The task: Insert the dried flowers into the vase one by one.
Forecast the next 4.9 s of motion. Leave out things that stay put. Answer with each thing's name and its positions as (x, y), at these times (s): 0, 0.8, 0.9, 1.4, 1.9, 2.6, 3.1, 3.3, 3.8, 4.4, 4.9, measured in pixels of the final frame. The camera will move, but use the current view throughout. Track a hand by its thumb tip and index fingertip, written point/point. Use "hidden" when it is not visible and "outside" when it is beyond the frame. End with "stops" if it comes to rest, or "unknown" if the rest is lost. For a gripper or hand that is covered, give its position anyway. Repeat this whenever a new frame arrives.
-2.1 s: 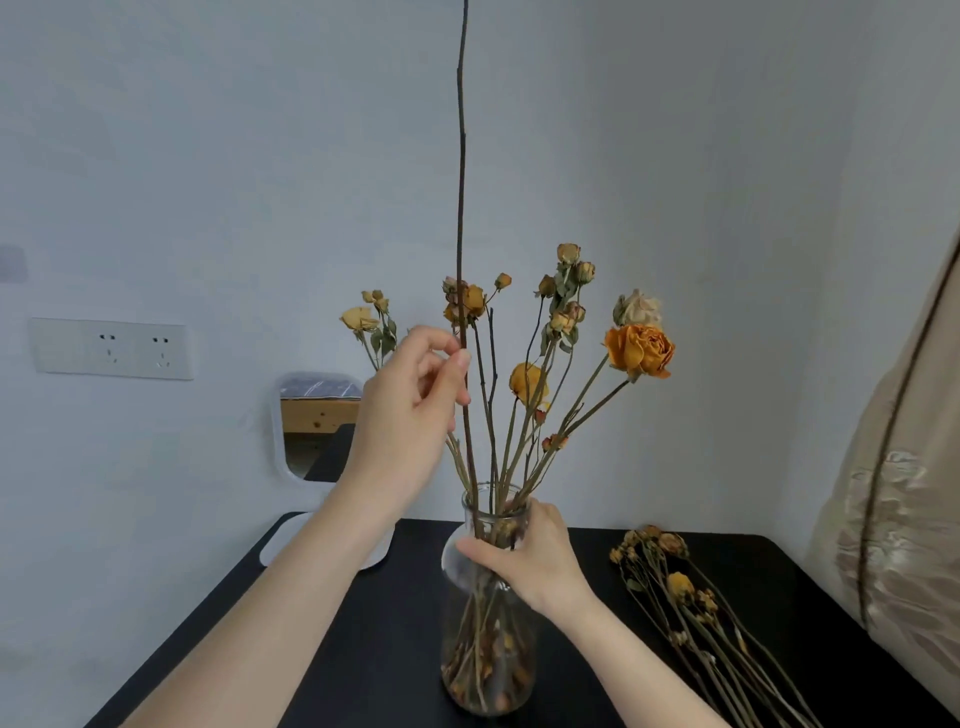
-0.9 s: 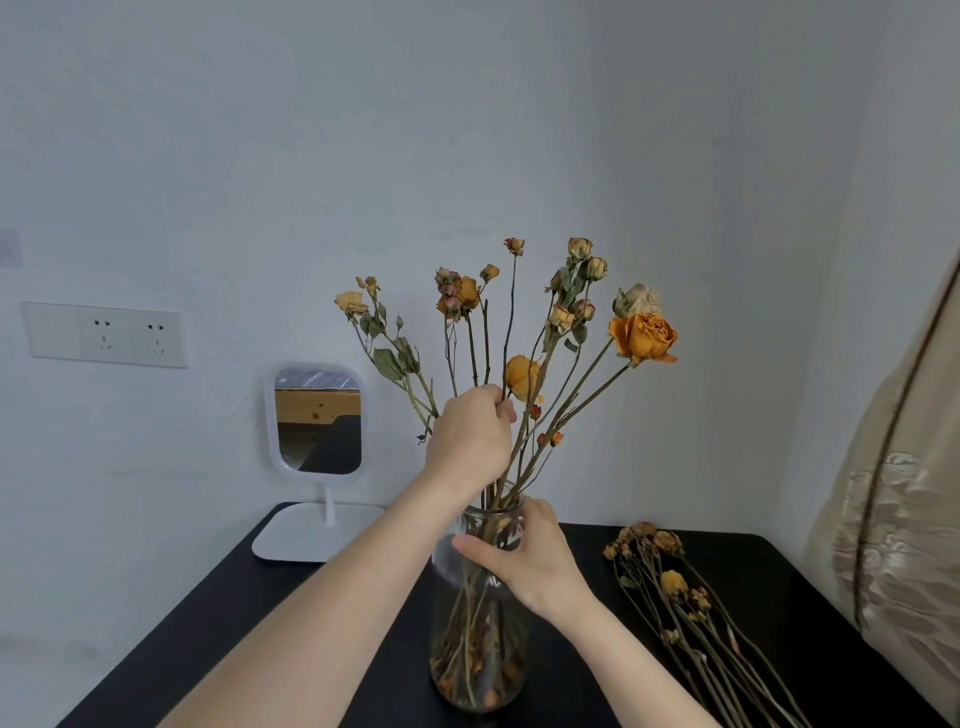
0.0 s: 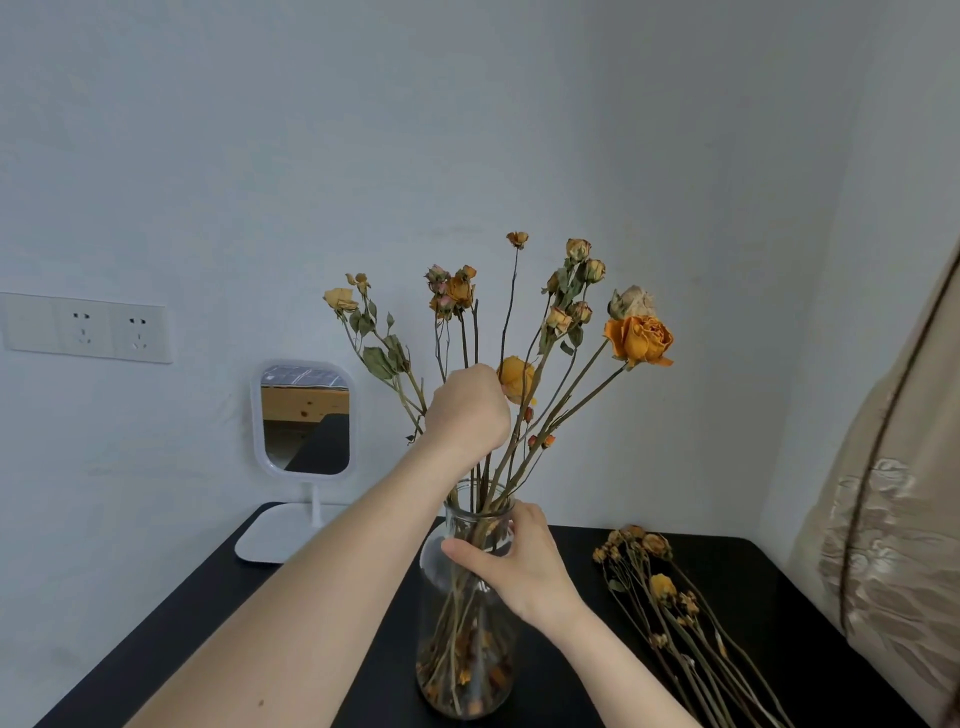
thin dark stem with small bud: (498, 405) (489, 438) (489, 438) (489, 438) (489, 438) (489, 438) (489, 438) (489, 438) (489, 438) hidden hidden
long branched stem with orange buds: hidden hidden hidden hidden outside (667, 720) (662, 682) (664, 671) (677, 555) (545, 532) (556, 450)
leafy stem with pale rose cluster: hidden hidden hidden hidden hidden (703, 706) (725, 658) (731, 638) (719, 503) (676, 441) (693, 436)
left hand: (481, 402)/(491, 408) (506, 469)/(508, 480) (474, 541)/(476, 567) (592, 706)/(596, 705) (684, 674)/(671, 697) (654, 666)/(650, 679) (650, 611)/(655, 630) (654, 589)/(658, 604) (684, 557)/(686, 568) (531, 548)/(536, 577) (548, 442)/(556, 464)
right hand: (442, 537)/(475, 498) (444, 542)/(468, 513) (443, 541)/(458, 513) (631, 580)/(633, 563) (731, 688)/(734, 681) (675, 665)/(687, 677) (701, 606)/(702, 620) (708, 574)/(700, 587) (717, 482)/(708, 493) (677, 428)/(661, 442) (693, 425)/(674, 430)

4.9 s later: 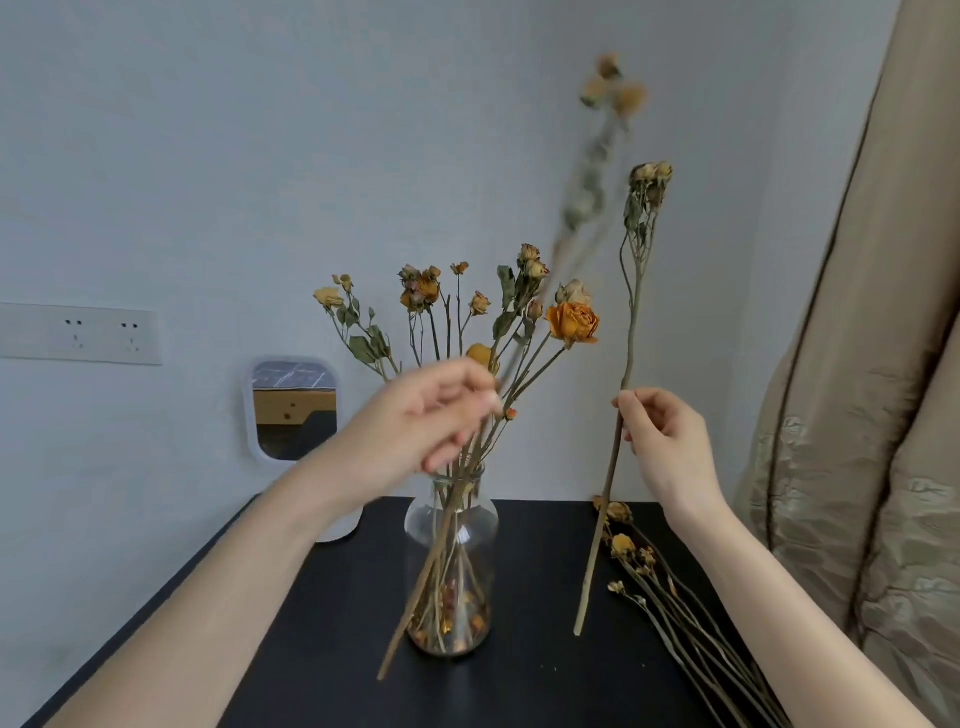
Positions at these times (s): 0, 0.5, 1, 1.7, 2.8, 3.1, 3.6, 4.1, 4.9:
clear glass vase: (451, 567) (451, 567) (451, 567) (451, 567) (454, 559) (468, 562) (481, 560) stops
long branched stem with orange buds: (498, 398) (362, 218) (413, 277) (450, 432) (476, 411) stops
leafy stem with pale rose cluster: (624, 399) (583, 371) (590, 383) (589, 384) (642, 343) (632, 316) (581, 300) (500, 412) (509, 410)
left hand: (495, 396)/(502, 413) (360, 233)/(371, 240) (414, 316)/(424, 319) (445, 443)/(441, 466) (481, 501)/(463, 463) (510, 493)/(476, 469) (518, 482)/(478, 461) (515, 482)/(478, 468) (516, 478)/(479, 456)
right hand: (624, 390)/(610, 396) (584, 363)/(570, 370) (590, 375)/(575, 383) (589, 383)/(576, 389) (630, 363)/(613, 375) (618, 331)/(602, 344) (563, 329)/(553, 339) (484, 429)/(486, 433) (494, 401)/(490, 421)

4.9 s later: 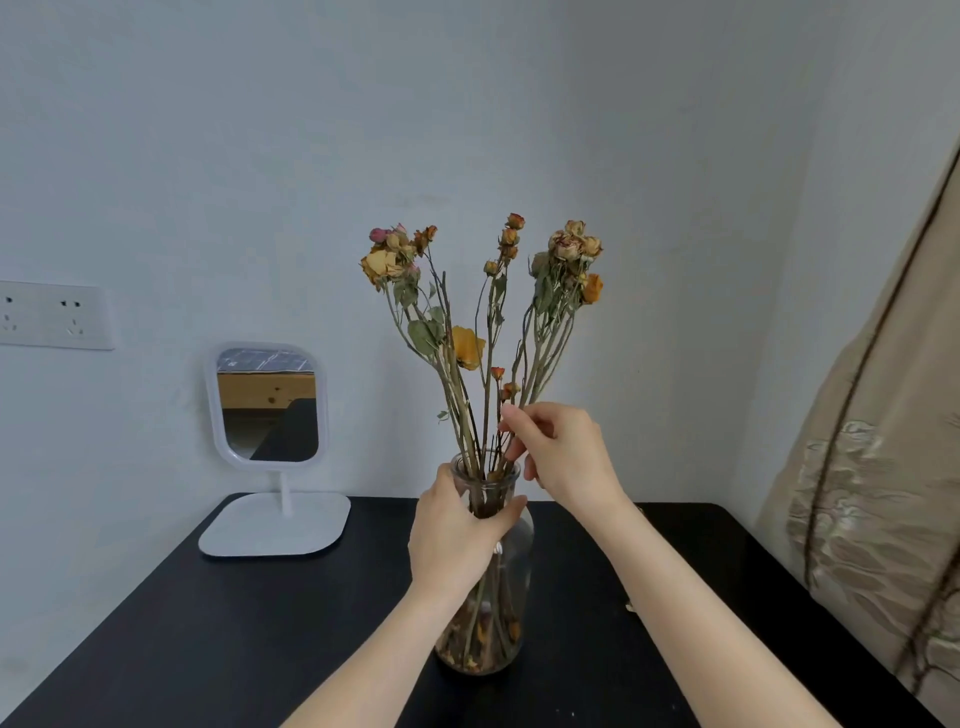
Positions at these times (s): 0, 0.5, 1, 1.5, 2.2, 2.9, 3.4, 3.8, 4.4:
short stem with small pink-yellow bud: (724, 705) (724, 705) (724, 705) (749, 719) (734, 701) (657, 678) (648, 610) (591, 471) (486, 387)
long curved stem with orange rose: hidden hidden hidden (748, 689) (740, 667) (741, 642) (701, 505) (653, 394) (613, 359)
left hand: (528, 492)/(483, 463) (490, 574)/(441, 523) (655, 666)/(655, 656) (697, 664)/(684, 682) (700, 655)/(677, 659) (652, 612)/(647, 649) (641, 552)/(644, 558) (585, 454)/(581, 454) (479, 361)/(485, 358)
right hand: (504, 401)/(498, 425) (553, 448)/(546, 451) (749, 611)/(739, 617) (706, 679)/(719, 680) (714, 651)/(721, 673) (727, 632)/(736, 657) (705, 524)/(688, 529) (654, 440)/(636, 446) (613, 421)/(598, 426)

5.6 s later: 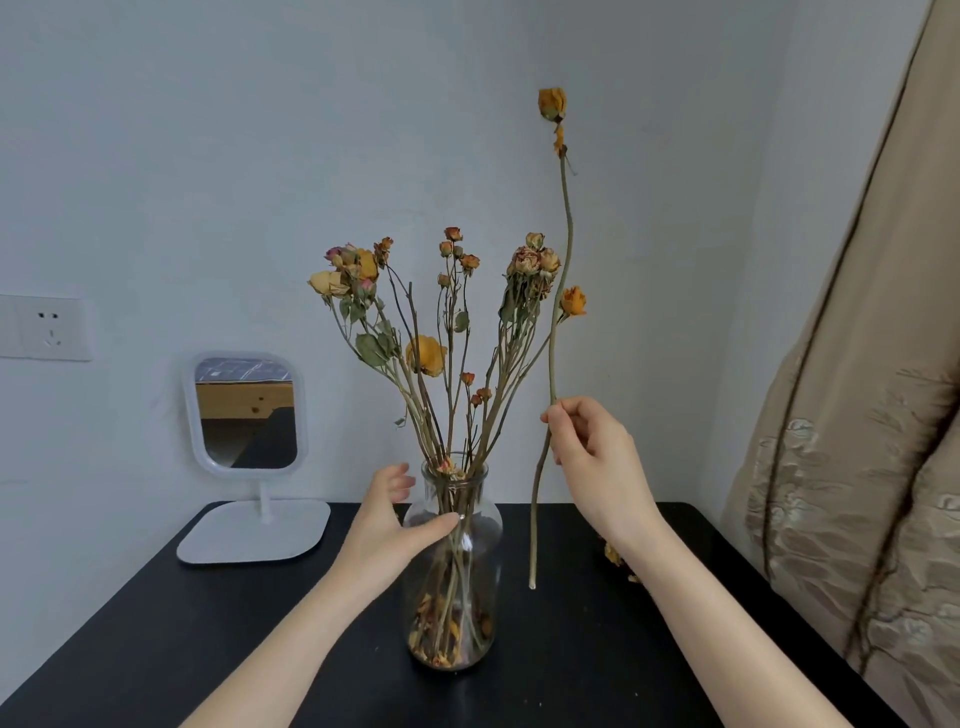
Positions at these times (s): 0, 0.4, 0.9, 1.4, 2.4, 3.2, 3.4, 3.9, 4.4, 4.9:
long curved stem with orange rose: (552, 345) (590, 248) (572, 236) (490, 288) (467, 356) (452, 359) (456, 348) (459, 387) (471, 405) (475, 406)
left hand: (459, 514)/(418, 464) (480, 506)/(451, 472) (487, 504)/(457, 469) (486, 507)/(458, 478) (485, 506)/(454, 476) (478, 512)/(452, 478) (477, 516)/(450, 479) (479, 516)/(455, 488) (474, 518)/(443, 469) (465, 506)/(437, 461)
right hand: (552, 403)/(539, 410) (555, 339)/(541, 352) (510, 359)/(501, 367) (477, 378)/(470, 390) (467, 381)/(470, 401) (457, 367)/(461, 376) (458, 346)/(458, 370) (454, 364)/(456, 390) (456, 366)/(459, 390) (474, 393)/(481, 393)

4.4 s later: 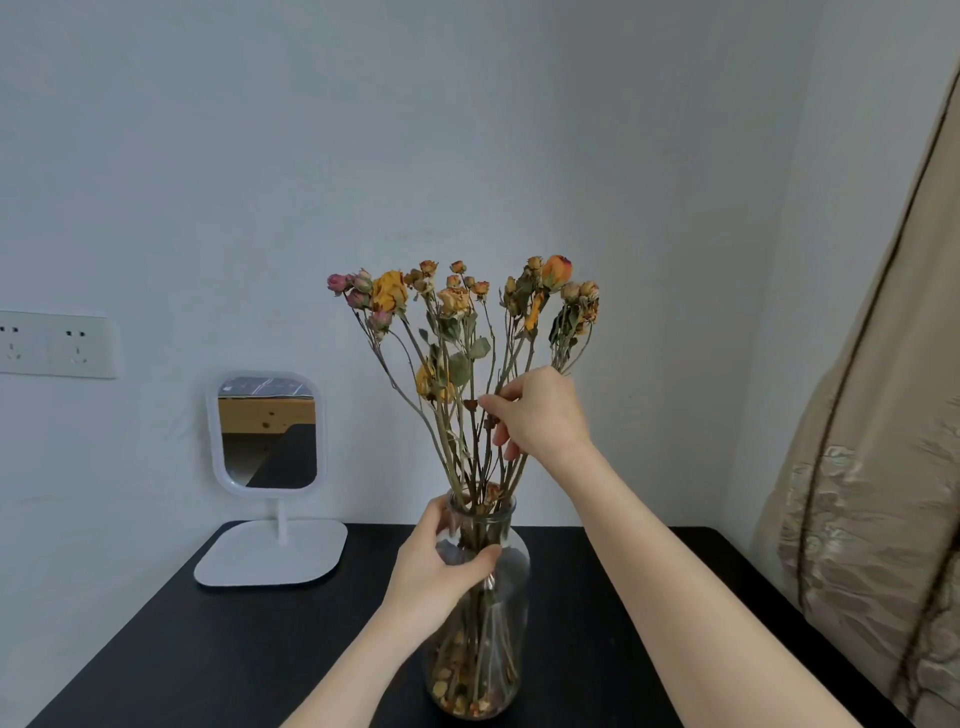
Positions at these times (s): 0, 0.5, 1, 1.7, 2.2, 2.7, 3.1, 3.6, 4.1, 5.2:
clear glass vase: (477, 615) (469, 605) (475, 594) stops
straight stem with dark red bud: hidden hidden hidden (725, 693) (658, 683) (628, 658) (615, 662) (612, 617) (582, 582) (597, 591)
forked twig with tiny bud: hidden hidden hidden hidden hidden (748, 670) (752, 682) (755, 610) (752, 635) (742, 663)
left hand: (503, 545)/(470, 493) (493, 532)/(463, 484) (545, 679)/(546, 663) (697, 643)/(689, 666) (645, 623)/(658, 648) (620, 596)/(632, 620) (608, 602)/(619, 621) (611, 567)/(625, 587) (586, 549)/(598, 567) (600, 564)/(612, 582)
right hand: (484, 389)/(488, 413) (504, 417)/(511, 417) (682, 604)/(677, 606) (725, 646)/(726, 646) (701, 643)/(716, 645) (711, 635)/(722, 652) (718, 649)/(733, 676) (721, 560)/(719, 573) (715, 583)/(715, 595) (718, 599)/(721, 618)

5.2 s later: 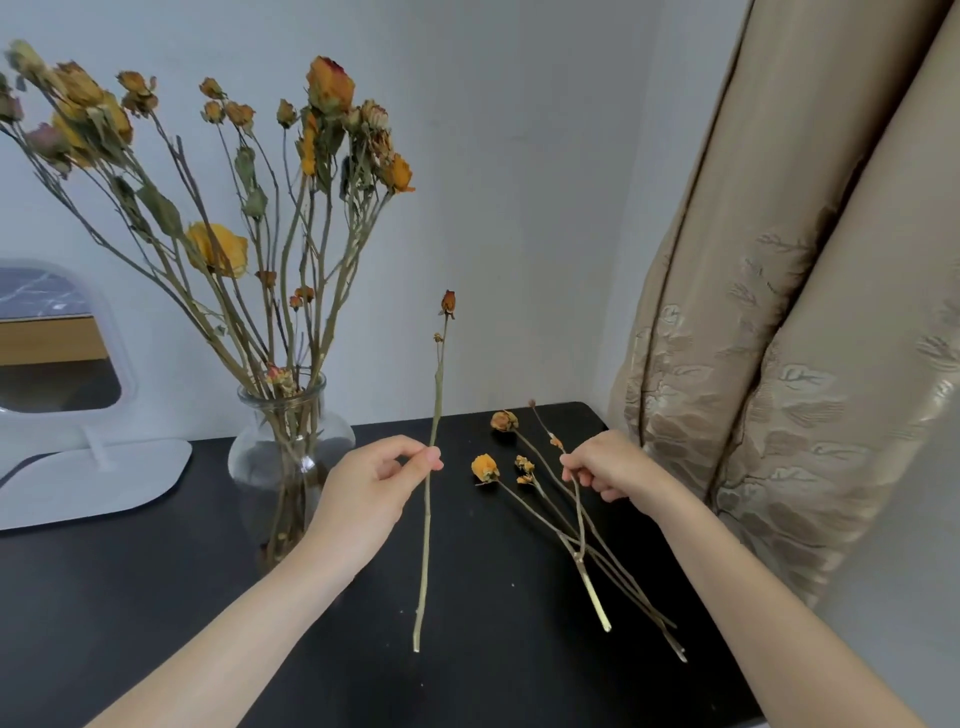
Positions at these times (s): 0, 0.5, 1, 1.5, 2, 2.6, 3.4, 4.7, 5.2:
clear glass vase: (290, 480) (290, 480) (290, 480) (290, 480) (290, 480) (290, 480) (298, 502) (288, 500) (288, 500)
straight stem with dark red bud: (429, 471) (331, 319) (229, 157) (280, 274) (308, 303) (311, 425) (308, 425) hidden hidden
forked twig with tiny bud: (579, 513) (494, 404) (418, 333) (425, 345) (415, 355) (418, 364) (345, 178) (269, 288) (268, 301)
left hand: (430, 445)/(443, 461) (332, 325)/(353, 318) (229, 168)/(242, 156) (277, 264)/(281, 245) (318, 284)/(321, 293) (331, 313)/(326, 313) (339, 403)/(279, 374) (320, 415)/(281, 383) (319, 416)/(276, 379)
right hand: (564, 462)/(563, 479) (490, 347)/(477, 372) (423, 287)/(399, 317) (428, 299)/(406, 330) (417, 310)/(398, 341) (421, 314)/(400, 344) (349, 153)/(323, 187) (260, 263)/(286, 297) (259, 247)/(272, 277)

